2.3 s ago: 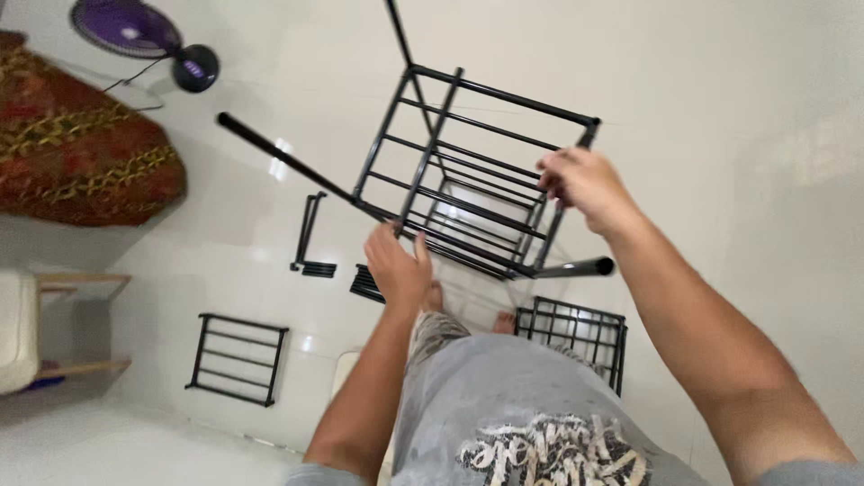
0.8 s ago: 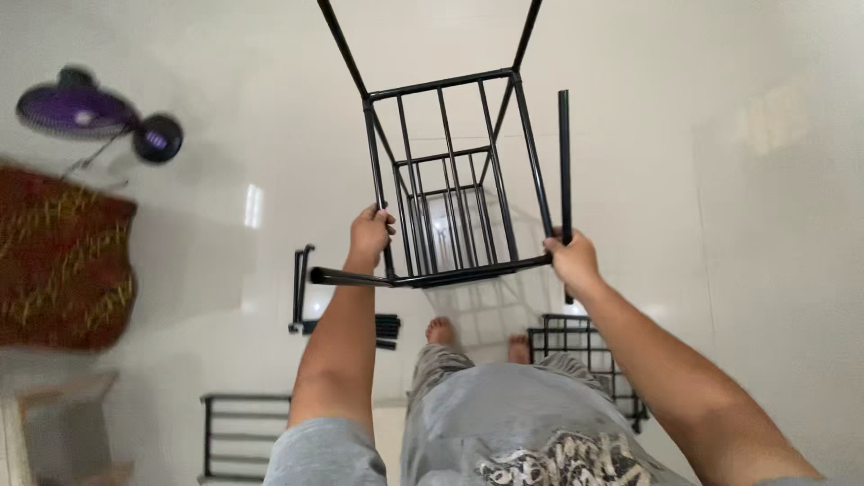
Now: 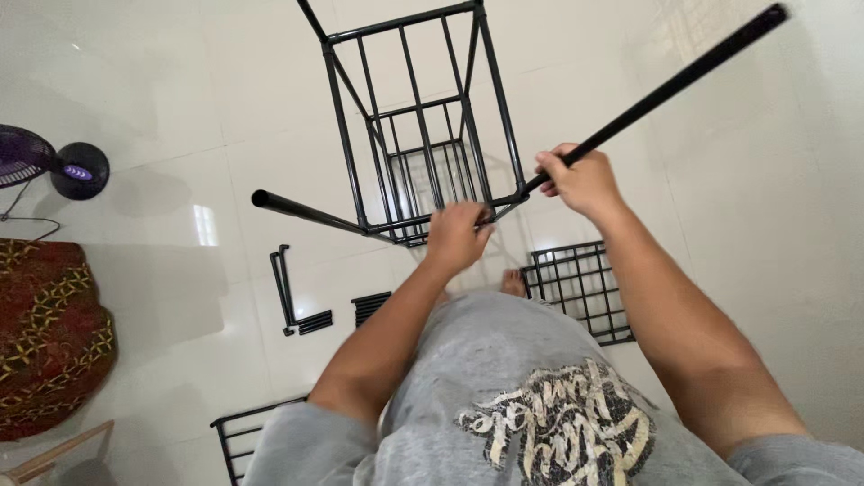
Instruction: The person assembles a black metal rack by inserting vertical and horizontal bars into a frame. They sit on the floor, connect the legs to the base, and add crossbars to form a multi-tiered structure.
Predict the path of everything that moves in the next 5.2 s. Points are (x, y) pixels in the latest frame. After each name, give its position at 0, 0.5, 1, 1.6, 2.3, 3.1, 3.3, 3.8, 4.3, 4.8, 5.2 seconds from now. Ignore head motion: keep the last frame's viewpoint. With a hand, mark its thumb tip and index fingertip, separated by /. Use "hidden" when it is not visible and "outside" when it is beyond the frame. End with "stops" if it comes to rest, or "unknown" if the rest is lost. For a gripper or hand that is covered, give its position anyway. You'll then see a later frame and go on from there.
black metal rack frame: (421, 142) (412, 133) (408, 136) (413, 133) (398, 123) (423, 123) (422, 115) (450, 138) stops
long black metal pole: (655, 100) (547, 135) (528, 161) (570, 122) (558, 134) (546, 145) (549, 146) (581, 128) stops
black slatted shelf panel: (581, 294) (581, 294) (581, 294) (581, 294) (581, 294) (581, 294) (581, 294) (581, 294) (581, 294) (581, 294) (615, 189)
left hand: (489, 233)/(484, 221) (514, 195)/(513, 185) (511, 187)/(513, 181) (533, 184)/(522, 180) (528, 177)/(521, 171) (329, 46)/(292, 22) (334, 50)/(306, 47) (458, 46)/outside (589, 229)/(577, 229) (567, 243)/(559, 240) (536, 255)/(535, 253)
right hand: (542, 154)/(541, 167) (514, 169)/(520, 178) (513, 172)/(521, 182) (578, 13)/outside (494, 77)/(541, 72) (507, 48)/(546, 18) (508, 60)/(548, 39) outside (603, 233)/(604, 236) (598, 249)/(599, 250) (583, 246)/(580, 242)

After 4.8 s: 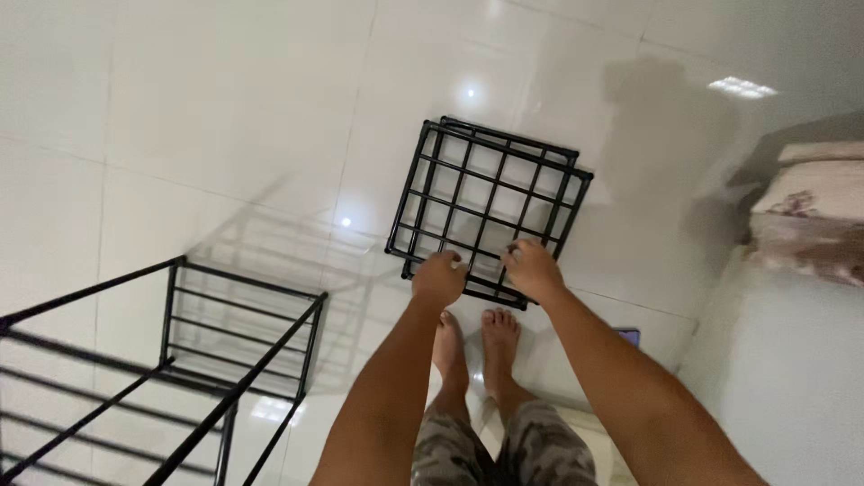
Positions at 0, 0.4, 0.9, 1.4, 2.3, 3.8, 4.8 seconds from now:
black slatted shelf panel: (489, 209) (474, 198) (474, 234) (447, 415) hidden hidden hidden
left hand: (463, 268)/(456, 262) (446, 277)/(446, 270) (436, 289)/(404, 266) (372, 347)/(383, 349) unknown
right hand: (505, 256)/(512, 248) (495, 241)/(494, 230) (498, 257)/(508, 236) (473, 320)/(510, 243) unknown

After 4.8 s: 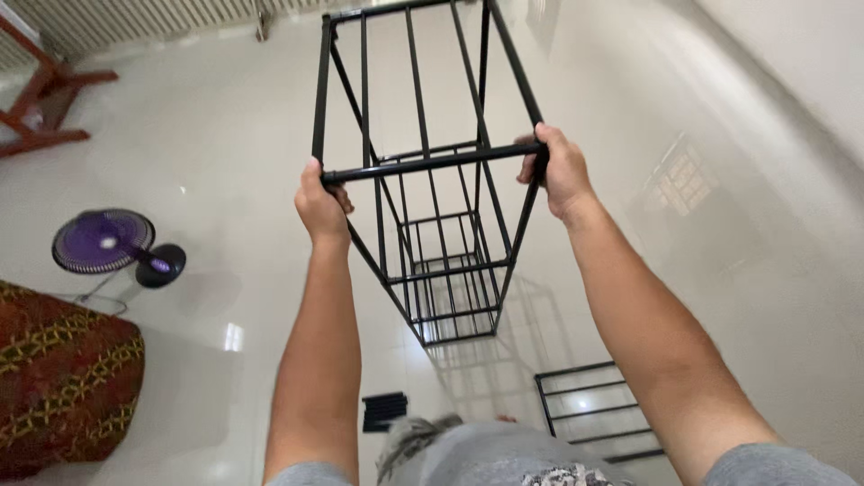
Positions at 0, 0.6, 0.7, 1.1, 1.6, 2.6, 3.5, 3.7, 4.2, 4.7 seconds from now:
black metal rack frame: (445, 236) (440, 241) (440, 251) (440, 279) (442, 237) (446, 226) (449, 228) (448, 229) (439, 231) (415, 227)
black slatted shelf panel: (421, 81) (431, 84) (436, 90) (440, 108) (440, 89) (459, 75) (455, 84) (457, 86) (464, 111) (427, 122)
left hand: (309, 160)/(337, 182) (333, 157)/(352, 182) (338, 158)/(356, 184) (337, 161)/(350, 187) (339, 155)/(353, 178) (376, 182)/(361, 163) (374, 184)/(370, 173) (374, 182)/(374, 168) (380, 165)/(400, 185) (394, 188)/(411, 193)
right hand: (545, 124)/(530, 141) (562, 129)/(548, 154) (564, 135)/(549, 158) (563, 154)/(542, 182) (567, 134)/(550, 159) (439, 158)/(422, 128) (375, 167)/(355, 158) (378, 167)/(354, 159) (329, 138)/(334, 108) (349, 162)/(352, 128)

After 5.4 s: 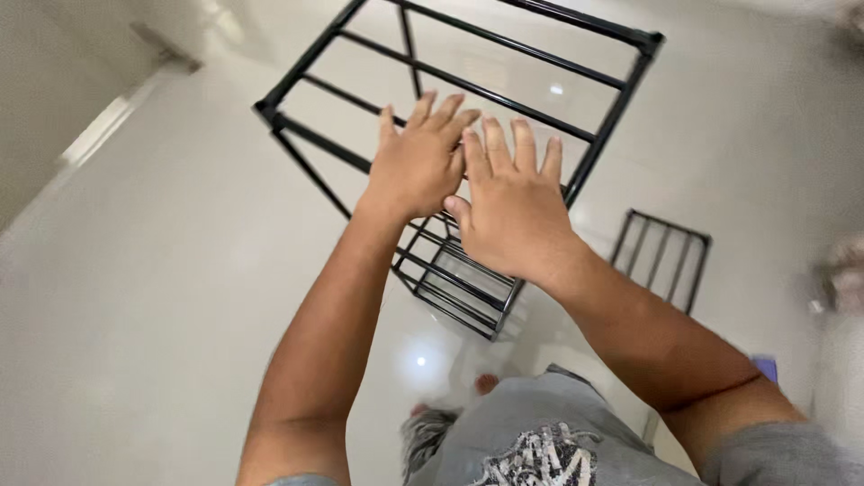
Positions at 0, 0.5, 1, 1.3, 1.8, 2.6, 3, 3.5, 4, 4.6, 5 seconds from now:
black metal rack frame: (459, 229) (459, 229) (459, 229) (459, 229) (459, 229) (459, 229) (493, 207) (464, 173) (456, 190) (454, 189) (501, 184)
black slatted shelf panel: (466, 94) (416, 88) (447, 82) (460, 53) (453, 54) (535, 86) (543, 67) (488, 16) (475, 75) (471, 65) (519, 33)
left hand: (465, 146)/(469, 105) (473, 152)/(458, 107) (645, 214)/(623, 154) (628, 238)/(612, 181) (615, 229)/(610, 175) (391, 135)/(386, 103) (425, 132)/(426, 110) (373, 72)/(423, 100) (377, 60)/(418, 70) (382, 55)/(423, 70) (391, 37)/(403, 61)
right hand: (450, 204)/(472, 130) (489, 192)/(509, 114) outside/(608, 1) outside/(593, 31) (557, 24)/(593, 45) (439, 121)/(439, 92) (422, 108)/(407, 84) (393, 80)/(390, 47) (381, 73)/(394, 41) (389, 77)/(392, 40) (441, 22)/outside

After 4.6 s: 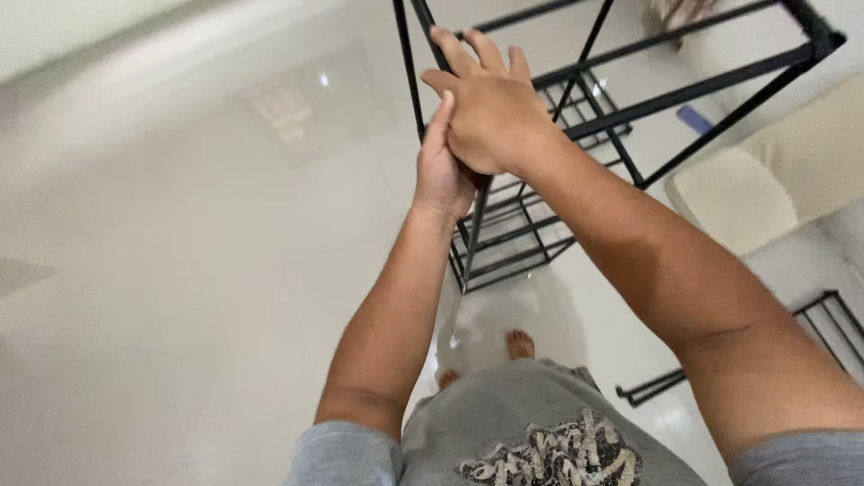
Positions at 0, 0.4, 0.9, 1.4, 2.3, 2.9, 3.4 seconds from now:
black metal rack frame: (540, 182) (584, 147) (584, 147) (560, 125) (579, 56) (594, 6) (594, 6)
long black metal pole: (589, 43) (589, 43) (516, 18) (509, 10) outside outside outside
black slatted shelf panel: (628, 43) outside outside outside outside outside outside
left hand: (443, 93)/(486, 81) (440, 66)/(455, 85) outside outside outside outside outside
right hand: (458, 114)/(432, 68) (543, 12)/outside outside outside outside outside outside

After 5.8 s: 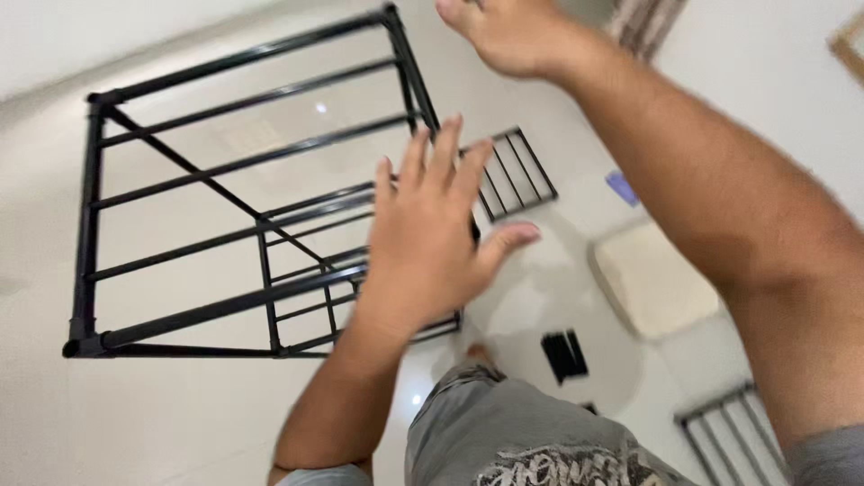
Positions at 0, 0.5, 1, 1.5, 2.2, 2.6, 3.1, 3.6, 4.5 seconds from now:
black slatted shelf panel: (257, 162) (261, 204) (343, 225) (352, 211) (274, 224) (265, 208) (395, 175) hidden hidden
bunch of short black tubes: (564, 355) (564, 355) (564, 355) (564, 355) (564, 355) (564, 355) (564, 355) (564, 355) outside
left hand: (535, 227)/(482, 135) (514, 247)/(416, 183) (373, 276)/(291, 296) (351, 273)/(288, 295) (279, 328)/(230, 379) (279, 314)/(213, 396) outside (607, 468)/(602, 477) (585, 445)/(562, 458)

